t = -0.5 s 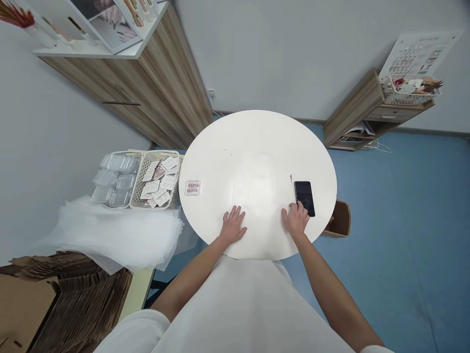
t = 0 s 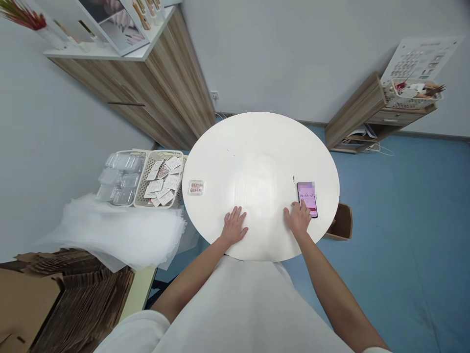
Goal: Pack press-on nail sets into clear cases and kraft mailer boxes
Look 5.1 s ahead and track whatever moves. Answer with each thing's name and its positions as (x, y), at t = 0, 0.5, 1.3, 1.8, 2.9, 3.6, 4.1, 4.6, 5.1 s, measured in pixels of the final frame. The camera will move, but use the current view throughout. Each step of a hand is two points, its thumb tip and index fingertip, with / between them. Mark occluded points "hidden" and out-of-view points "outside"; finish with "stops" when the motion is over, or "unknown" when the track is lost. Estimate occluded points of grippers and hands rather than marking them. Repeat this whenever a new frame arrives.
clear case with press-on nails: (196, 187) (196, 187) (196, 187) (196, 188) (254, 222) stops
left hand: (246, 228)/(247, 215) (241, 228)/(243, 217) (200, 210)/(194, 201) (191, 198)/(190, 189) (245, 233)/(247, 224) (242, 241)/(246, 236) (248, 250)/(247, 240) (239, 234)/(243, 236) (237, 222)/(239, 218)
right hand: (288, 209)/(293, 205) (263, 224)/(263, 218) (222, 213)/(221, 205) (194, 200)/(200, 188) (267, 234)/(262, 224) (259, 250)/(259, 243) (259, 242)/(258, 245) (265, 247)/(265, 237) (272, 224)/(272, 230)

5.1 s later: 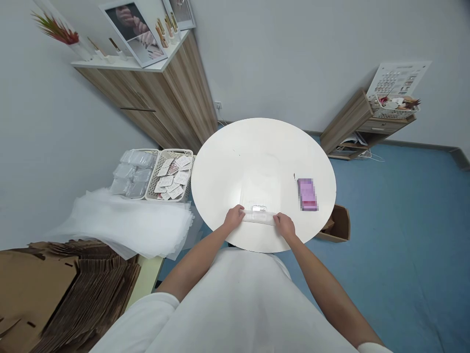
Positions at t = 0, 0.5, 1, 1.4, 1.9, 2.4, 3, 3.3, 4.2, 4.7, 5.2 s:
white foam wrapping sheet: (261, 196) (260, 193) (260, 192) (260, 193) (256, 202) (258, 198) (256, 201) (256, 202) (256, 202) (255, 206) (256, 201)
left hand: (243, 215)/(244, 211) (244, 215)/(250, 212) (252, 229)/(254, 219) (252, 229)/(255, 218) (250, 236)/(253, 229) (252, 223)/(253, 219) (245, 215)/(244, 216) (239, 217)/(241, 215) (250, 232)/(252, 222) (249, 235)/(251, 226) (252, 217)/(250, 217)
right hand: (276, 217)/(276, 223) (272, 218)/(266, 216) (264, 228)/(264, 221) (264, 229)/(263, 223) (262, 236)/(260, 231) (263, 221)/(262, 220) (266, 217)/(264, 215) (266, 215)/(265, 213) (262, 232)/(260, 223) (261, 237)/(259, 225) (263, 217)/(262, 217)

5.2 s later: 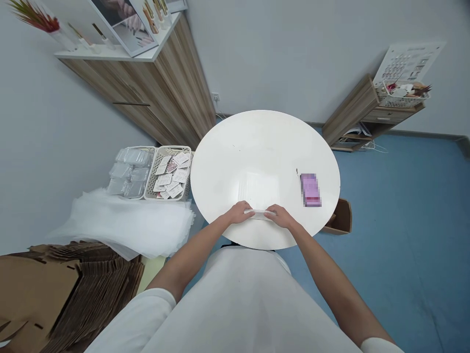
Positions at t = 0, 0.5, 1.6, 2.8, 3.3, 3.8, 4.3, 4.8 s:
left hand: (255, 214)/(253, 214) (240, 208)/(239, 212) (251, 225)/(255, 215) (254, 222)/(256, 209) (244, 215)/(234, 210) unknown
right hand: (265, 215)/(264, 214) (274, 207)/(274, 203) (266, 228)/(262, 219) (262, 213)/(261, 211) (264, 219)/(260, 211) (263, 219)/(260, 211) (260, 218)/(257, 212) (261, 213)/(260, 210)

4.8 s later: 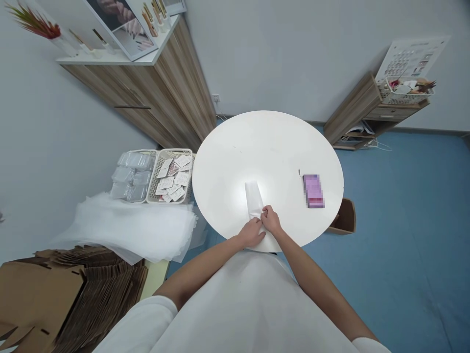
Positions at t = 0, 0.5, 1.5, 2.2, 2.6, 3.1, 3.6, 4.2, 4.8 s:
white foam wrapping sheet: (254, 201) (254, 201) (258, 209) (258, 206) (259, 207) (259, 207) (258, 205) (217, 190) (206, 178)
left hand: (262, 233)/(264, 226) (257, 224)/(262, 217) (254, 223)/(253, 215) (253, 213)/(251, 205) (252, 209)/(253, 205) (253, 211)/(252, 204) (253, 217)/(250, 206) (214, 205)/(212, 193) (204, 194)/(201, 181)
right hand: (264, 215)/(263, 212) (267, 222)/(261, 211) (261, 224)/(260, 221) (262, 215)/(263, 211) (265, 210)/(264, 209) (267, 211)/(269, 207) (266, 217)/(265, 206) (223, 199)/(225, 188) (211, 188)/(214, 177)

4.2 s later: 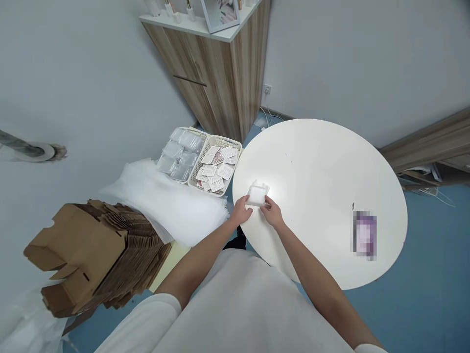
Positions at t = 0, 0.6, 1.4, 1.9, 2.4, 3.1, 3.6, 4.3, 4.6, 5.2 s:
white foam wrapping sheet: (257, 195) (249, 179) stops
kraft cardboard mailer box: (77, 255) (77, 255) (77, 255) (77, 255) (77, 255) (84, 251) (72, 255) (60, 251) (85, 240) (231, 221)
left hand: (250, 209)/(250, 196) (243, 194)/(243, 180) (239, 212)/(241, 206) (215, 250)/(216, 241) (125, 277)/(123, 267) (95, 286)/(94, 276) (50, 299)/(18, 294) (26, 294)/(20, 284) (24, 281)/(13, 261) (193, 239)/(185, 212)
right hand: (263, 208)/(265, 196) (253, 191)/(257, 180) (263, 217)/(263, 211) (231, 230)/(231, 227) (155, 248)/(150, 238) (118, 228)/(121, 226) (92, 235)/(97, 228) (77, 237)/(86, 221) (130, 222)/(145, 204) (288, 246)/(297, 233)

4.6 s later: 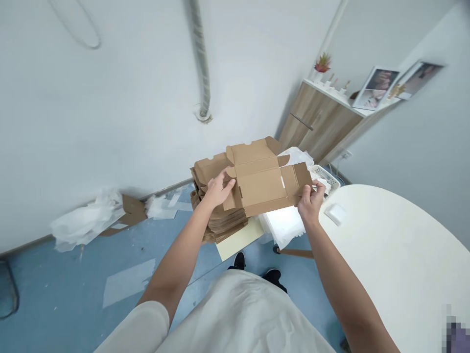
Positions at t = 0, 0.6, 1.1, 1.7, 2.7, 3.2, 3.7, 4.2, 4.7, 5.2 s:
kraft cardboard mailer box: (261, 180) (358, 231) (395, 288) (382, 283) (384, 288) (378, 283) (376, 282) (372, 276) stops
left hand: (234, 182)/(231, 167) (321, 225)/(318, 203) (370, 260)/(366, 244) (370, 265)/(366, 248) (356, 292)/(385, 281) (356, 295)/(377, 275) (361, 292)/(379, 279) (348, 269)/(340, 245) (350, 268)/(352, 262) (360, 271)/(354, 263)
right hand: (308, 187)/(311, 182) (418, 283)/(419, 280) (451, 349)/(443, 340) (416, 336)/(418, 332) (414, 312)/(400, 299) (383, 310)/(400, 292) (371, 314)/(389, 288) (371, 307)/(389, 286) (362, 304)/(383, 284) (358, 303)/(383, 284)

